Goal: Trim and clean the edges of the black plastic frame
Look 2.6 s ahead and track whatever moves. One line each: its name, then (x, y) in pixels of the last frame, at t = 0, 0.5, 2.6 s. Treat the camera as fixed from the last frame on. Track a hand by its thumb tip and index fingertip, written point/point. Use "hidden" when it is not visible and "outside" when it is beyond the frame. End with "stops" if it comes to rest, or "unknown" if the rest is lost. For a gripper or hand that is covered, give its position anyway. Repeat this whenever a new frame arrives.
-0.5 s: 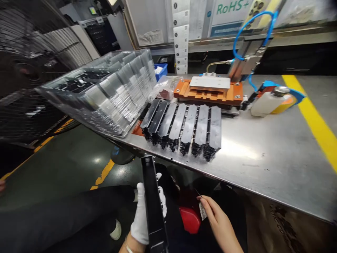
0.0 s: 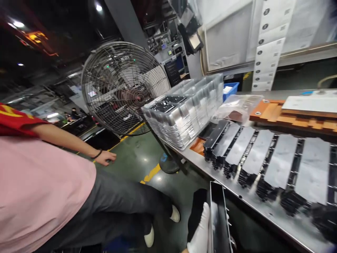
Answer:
black plastic frame: (220, 221) (219, 235) outside
left hand: (202, 202)/(204, 193) (212, 203)/(231, 214) (221, 250)/outside

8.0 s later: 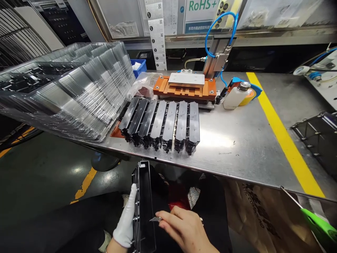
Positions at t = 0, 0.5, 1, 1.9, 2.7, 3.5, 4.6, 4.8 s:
black plastic frame: (144, 209) (137, 196) (131, 185) (159, 207) (161, 209) (167, 210) (169, 203) (162, 205)
metal trimming knife: (157, 220) (158, 220) (159, 219) (184, 190) (180, 200) (191, 203) (196, 200) (208, 230)

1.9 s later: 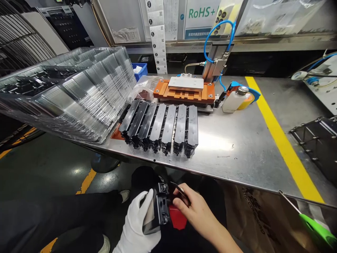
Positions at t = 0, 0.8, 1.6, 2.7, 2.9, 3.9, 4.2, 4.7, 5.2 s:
black plastic frame: (156, 209) (159, 212) (165, 213) (167, 206) (160, 208) (163, 208) (162, 209) (165, 210) (163, 207)
metal trimming knife: (182, 193) (177, 203) (189, 206) (193, 203) (206, 235) (217, 213) (215, 211) (211, 209) (213, 243)
left hand: (152, 220)/(150, 192) (155, 225)/(155, 196) (157, 210)/(158, 183) (159, 212)/(167, 188) (159, 209)/(173, 188) (164, 211)/(182, 193) (160, 212)/(181, 195) (162, 218)/(190, 207) (162, 208)/(182, 193)
right hand: (172, 197)/(174, 198) (174, 202)/(179, 212) (190, 209)/(180, 209) (194, 209)/(190, 220) (196, 212)/(193, 227) (207, 213)/(199, 201) (205, 212)/(198, 201) (205, 213)/(196, 203) (201, 219)/(194, 230)

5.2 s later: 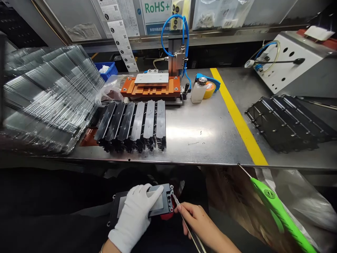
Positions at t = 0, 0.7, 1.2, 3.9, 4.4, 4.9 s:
black plastic frame: (142, 204) (141, 203) (145, 197) (141, 211) (140, 200) (137, 199)
metal trimming knife: (189, 225) (187, 222) (185, 217) (168, 199) (172, 202) (166, 206)
left hand: (142, 206)/(160, 187) (140, 207)/(159, 185) (149, 213)/(147, 183) (145, 206)/(147, 206) (146, 200)/(146, 196) (146, 206)/(142, 197)
right hand: (177, 206)/(173, 218) (173, 202)/(173, 217) (179, 205)/(175, 214) (159, 206)/(165, 203) (166, 203)/(164, 207) (156, 220)/(161, 216)

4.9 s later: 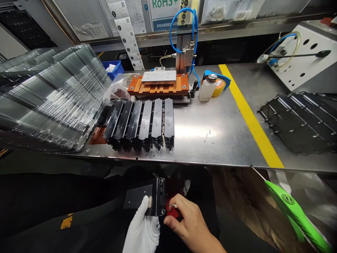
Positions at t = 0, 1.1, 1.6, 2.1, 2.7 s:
black plastic frame: (146, 197) hidden (129, 205) (131, 199) (133, 197)
metal trimming knife: (175, 206) (176, 202) (175, 200) (177, 194) (199, 198)
right hand: (167, 220)/(170, 216) (164, 205)/(171, 208) (175, 201)/(168, 211) (178, 199)/(172, 203) (171, 202)/(180, 202)

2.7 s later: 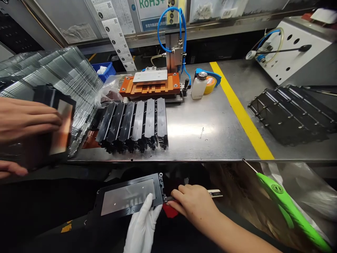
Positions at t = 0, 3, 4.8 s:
metal trimming knife: (195, 195) (202, 198) (201, 194)

